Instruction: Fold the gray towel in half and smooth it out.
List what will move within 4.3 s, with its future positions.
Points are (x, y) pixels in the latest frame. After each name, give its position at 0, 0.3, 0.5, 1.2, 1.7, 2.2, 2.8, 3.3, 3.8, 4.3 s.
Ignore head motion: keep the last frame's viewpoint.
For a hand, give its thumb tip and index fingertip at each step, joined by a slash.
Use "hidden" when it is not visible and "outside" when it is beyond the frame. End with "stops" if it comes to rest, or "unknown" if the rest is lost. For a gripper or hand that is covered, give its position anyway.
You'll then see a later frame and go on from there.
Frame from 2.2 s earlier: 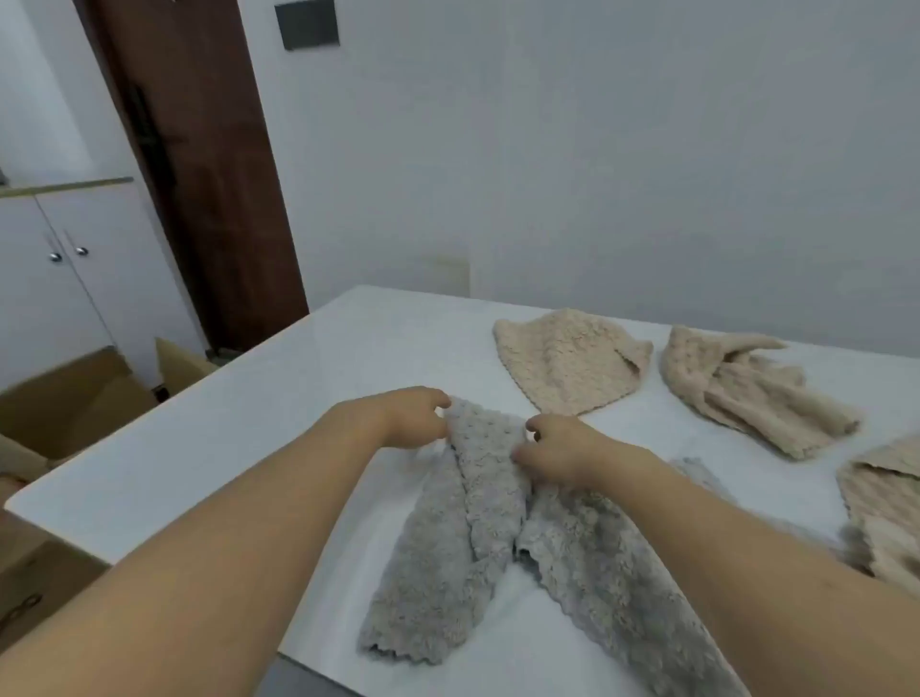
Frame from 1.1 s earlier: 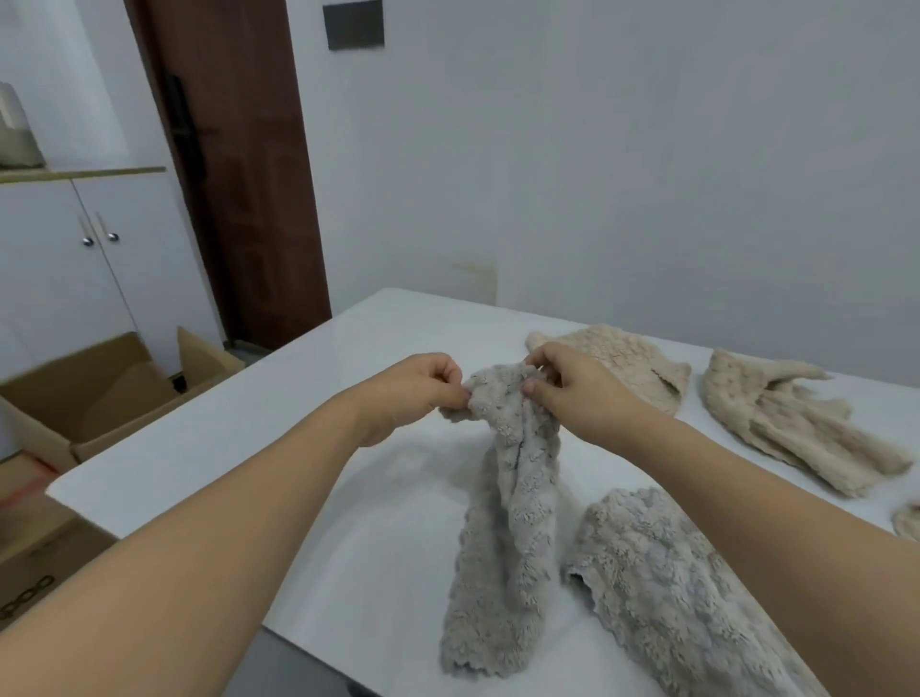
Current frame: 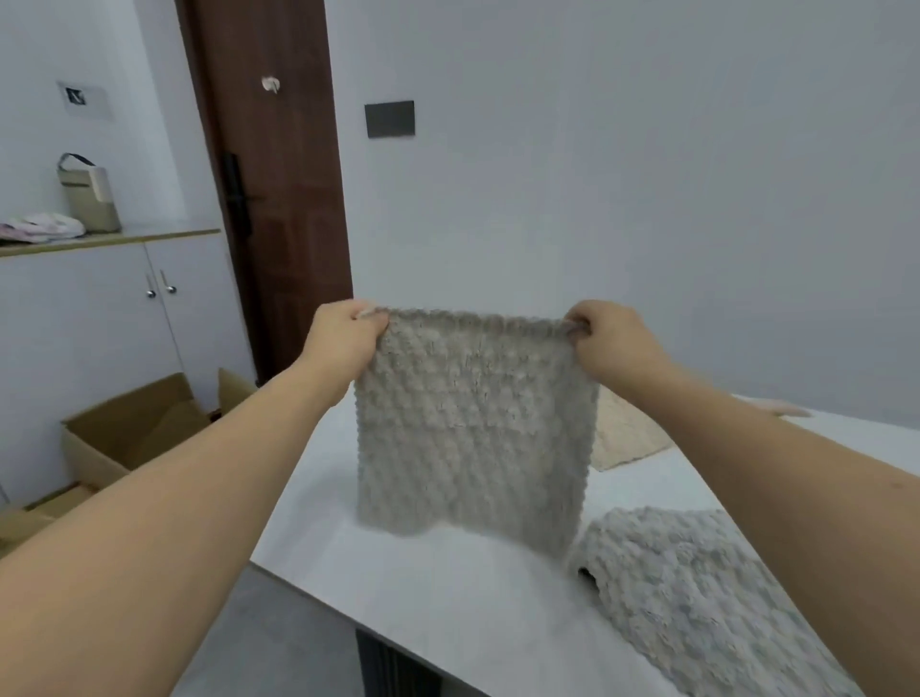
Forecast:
gray textured towel: (477, 425) (476, 345) (467, 473) (472, 508) (463, 508) (478, 505) (479, 508) (466, 507) (484, 500) (465, 502)
left hand: (385, 314)/(382, 316) (378, 306)/(387, 311) (398, 488)/(405, 496) (394, 475)/(394, 479) (394, 462)/(393, 471) (389, 461)/(393, 474) (384, 464)/(395, 469) (380, 472)/(397, 466) (483, 499)/(476, 466) (433, 507)/(425, 468)
right hand: (585, 328)/(567, 328) (597, 299)/(566, 288) (583, 460)/(561, 470) (540, 457)/(535, 456) (534, 462)/(528, 451) (530, 445)/(541, 460) (537, 439)/(559, 459) (489, 481)/(495, 457) (498, 477)/(494, 452) (496, 473)/(492, 447)

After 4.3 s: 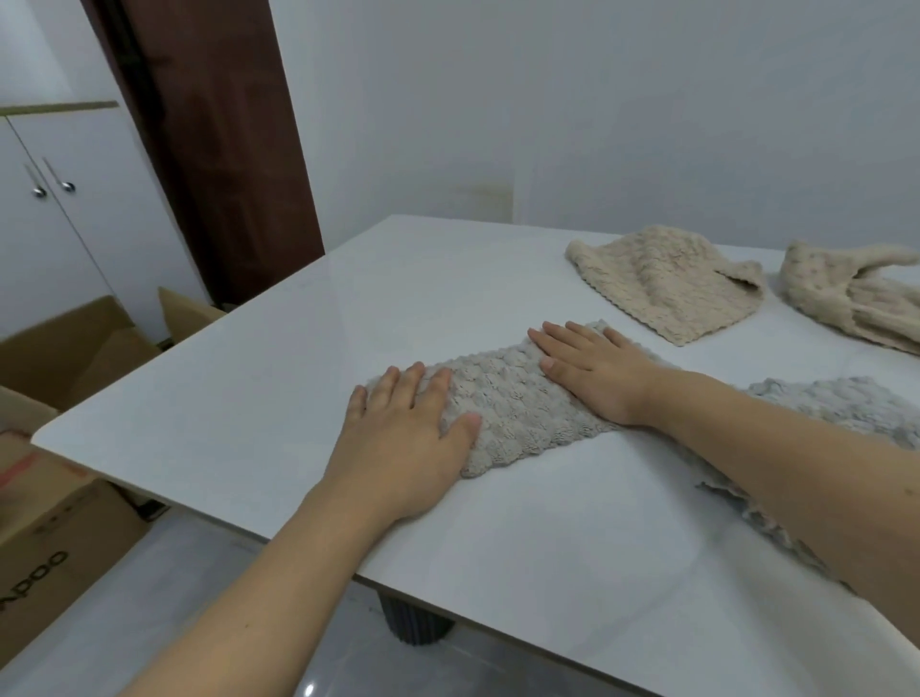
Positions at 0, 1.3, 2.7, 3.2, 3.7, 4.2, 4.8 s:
gray textured towel: (506, 401) (493, 410) (500, 370) (512, 373) (505, 382) (504, 383) (511, 385)
left hand: (469, 409)/(445, 359) (418, 418)/(444, 389) (456, 298)/(474, 326) (476, 327)/(470, 335) (459, 321)/(454, 354) (439, 367)/(463, 363) (463, 358)/(468, 367)
right hand: (545, 358)/(531, 327) (527, 364)/(524, 359) (542, 324)/(575, 361) (572, 319)/(579, 355) (568, 337)/(581, 359) stops

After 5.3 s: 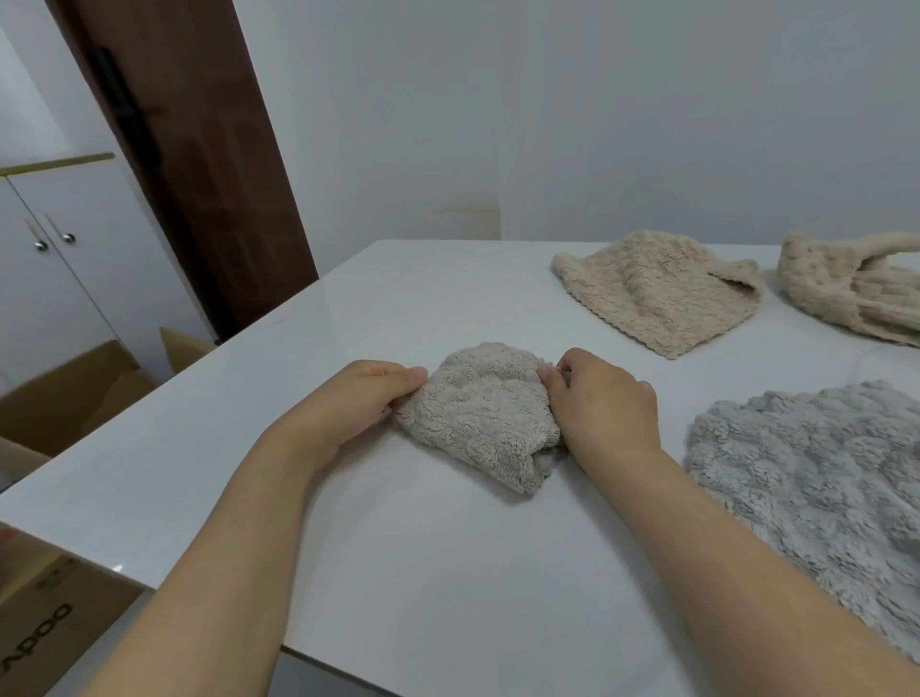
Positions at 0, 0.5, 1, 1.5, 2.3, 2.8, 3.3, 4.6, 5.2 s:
gray textured towel: (483, 414) (489, 408) (488, 417) (495, 409) (482, 405) (490, 411) (498, 417) (492, 221) (396, 252)
left hand: (427, 370)/(428, 402) (448, 374)/(441, 370) (454, 376)/(456, 355) (475, 399)/(447, 385) (473, 436)/(480, 446) (533, 487)/(477, 387) (453, 382)/(448, 366) (449, 175)/(447, 205) (368, 222)/(363, 239)
right hand: (550, 358)/(561, 378) (547, 359)/(560, 381) (545, 361)/(560, 377) (540, 363)/(557, 386) (538, 366)/(557, 382) (548, 352)/(566, 386) (528, 333)/(557, 373) (550, 177)/(545, 200) (428, 221)/(434, 236)

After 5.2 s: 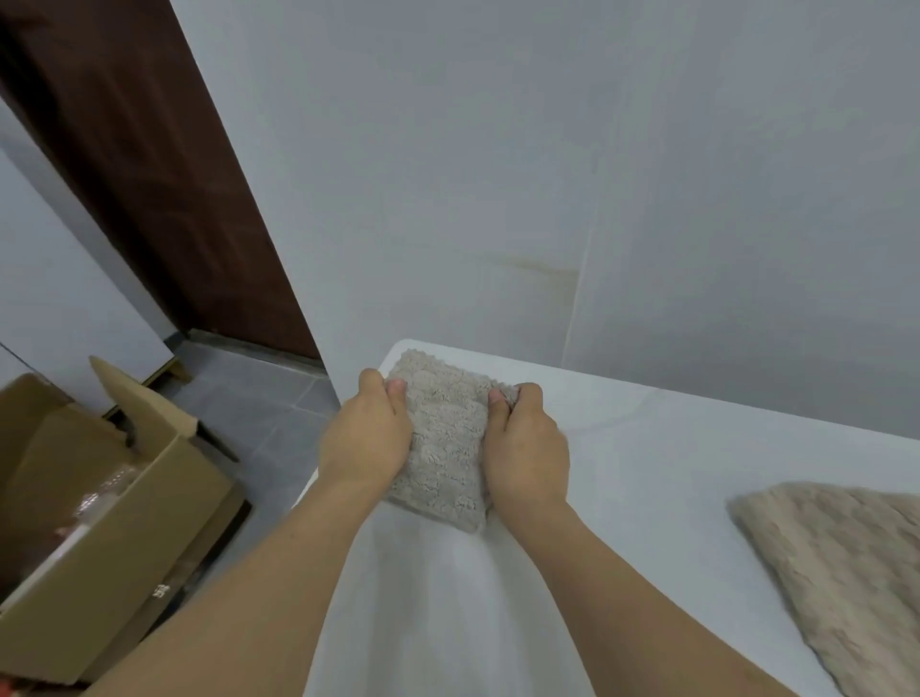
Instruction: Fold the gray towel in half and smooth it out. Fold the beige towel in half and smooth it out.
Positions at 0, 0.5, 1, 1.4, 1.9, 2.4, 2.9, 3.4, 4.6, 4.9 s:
gray textured towel: (446, 438) (439, 394) (439, 394) (413, 426) (331, 589) (315, 579) stops
beige textured towel: (848, 582) (848, 582) (848, 582) (848, 582) (848, 582) (848, 582) outside outside hidden hidden
left hand: (393, 375)/(383, 398) (393, 346)/(386, 363) (393, 349)/(384, 366) (361, 372)/(355, 395) (274, 528)/(258, 556) (629, 525)/(608, 484) (830, 571)/(833, 556) (818, 572)/(819, 569) unknown
right hand: (504, 387)/(510, 403) (486, 348)/(495, 365) (482, 349)/(491, 363) (459, 378)/(465, 399) (381, 528)/(399, 535) (849, 518)/(833, 493) outside outside unknown

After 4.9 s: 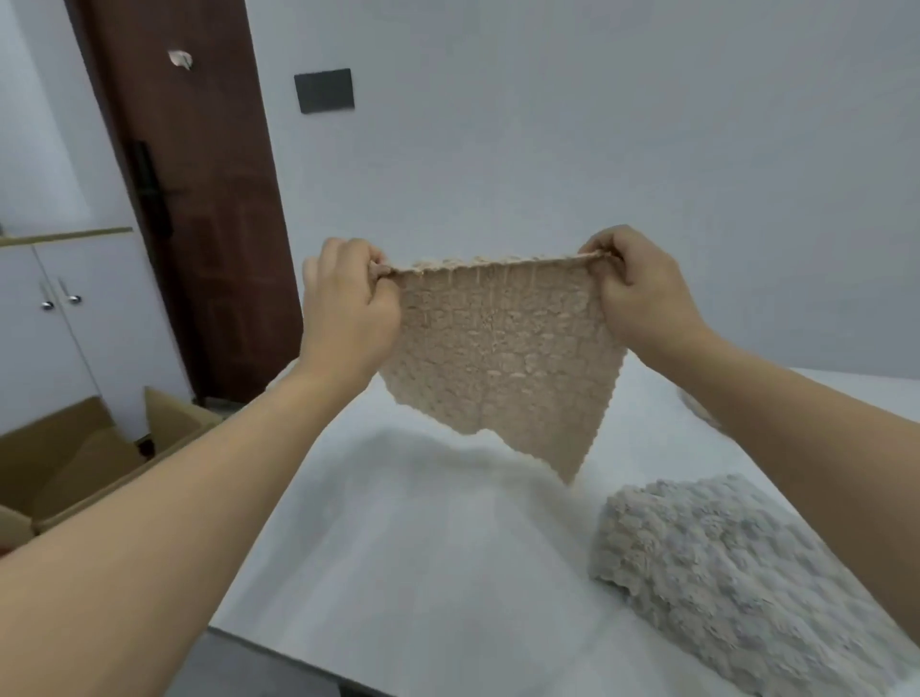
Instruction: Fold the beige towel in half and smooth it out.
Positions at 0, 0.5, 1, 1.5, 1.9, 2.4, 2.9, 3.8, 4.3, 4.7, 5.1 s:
beige textured towel: (500, 356) (472, 508) (466, 481) (464, 482) (475, 480) (473, 475) (477, 471) (472, 467) (460, 470) (461, 477) (495, 457)
left hand: (376, 275)/(386, 274) (408, 568)/(387, 561) (387, 446)/(392, 453) (387, 446)/(392, 433) (392, 442)/(391, 443) (385, 430)/(377, 442) (378, 425)/(371, 435) (424, 413)/(426, 388) (415, 462)/(406, 435) (409, 447)/(405, 457) (458, 436)/(457, 433)
right hand: (603, 258)/(582, 255) (587, 495)/(572, 504) (538, 424)/(535, 421) (533, 428)/(540, 433) (527, 425)/(535, 420) (543, 412)/(538, 426) (536, 409)/(539, 404) (487, 433)/(482, 417) (490, 435)/(487, 411) (487, 430)/(490, 404) (518, 452)/(517, 441)

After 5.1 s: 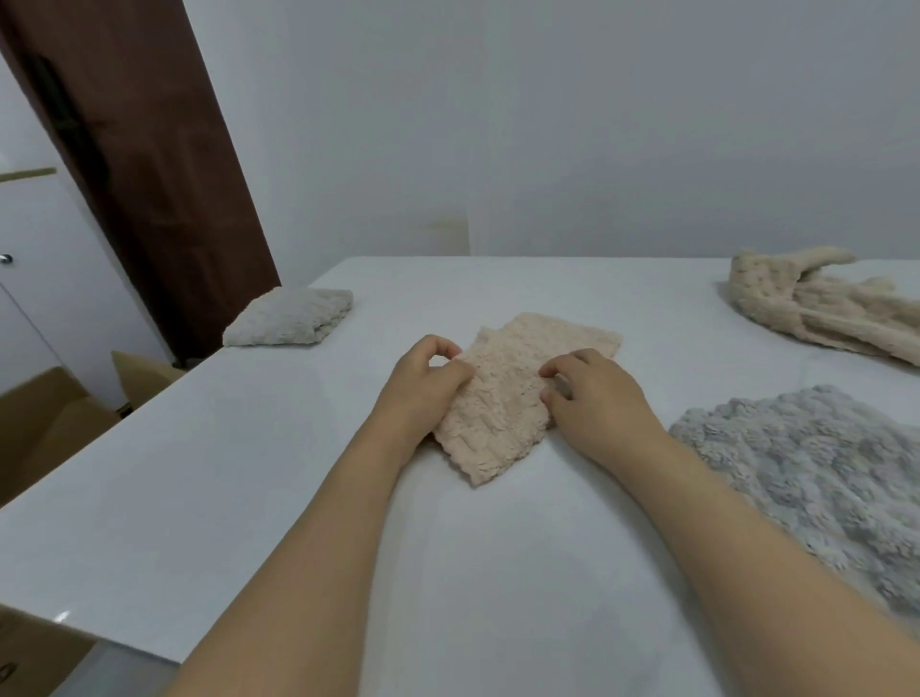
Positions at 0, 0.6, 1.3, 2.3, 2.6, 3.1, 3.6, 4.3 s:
beige textured towel: (510, 391) (500, 379) (496, 354) (471, 402) (476, 397) (476, 411) (476, 429) (499, 413)
left hand: (469, 367)/(467, 363) (420, 396)/(473, 349) (434, 335)/(438, 322) (422, 369)/(416, 381) (436, 349)/(428, 366) (439, 364)/(414, 388) (450, 365)/(446, 366) (469, 376)/(462, 352)
right hand: (546, 381)/(542, 368) (554, 401)/(528, 386) (493, 433)/(494, 385) (527, 375)/(546, 397) (544, 354)/(546, 367) (535, 366)/(530, 366) (537, 380)/(518, 373) (552, 370)/(532, 345)

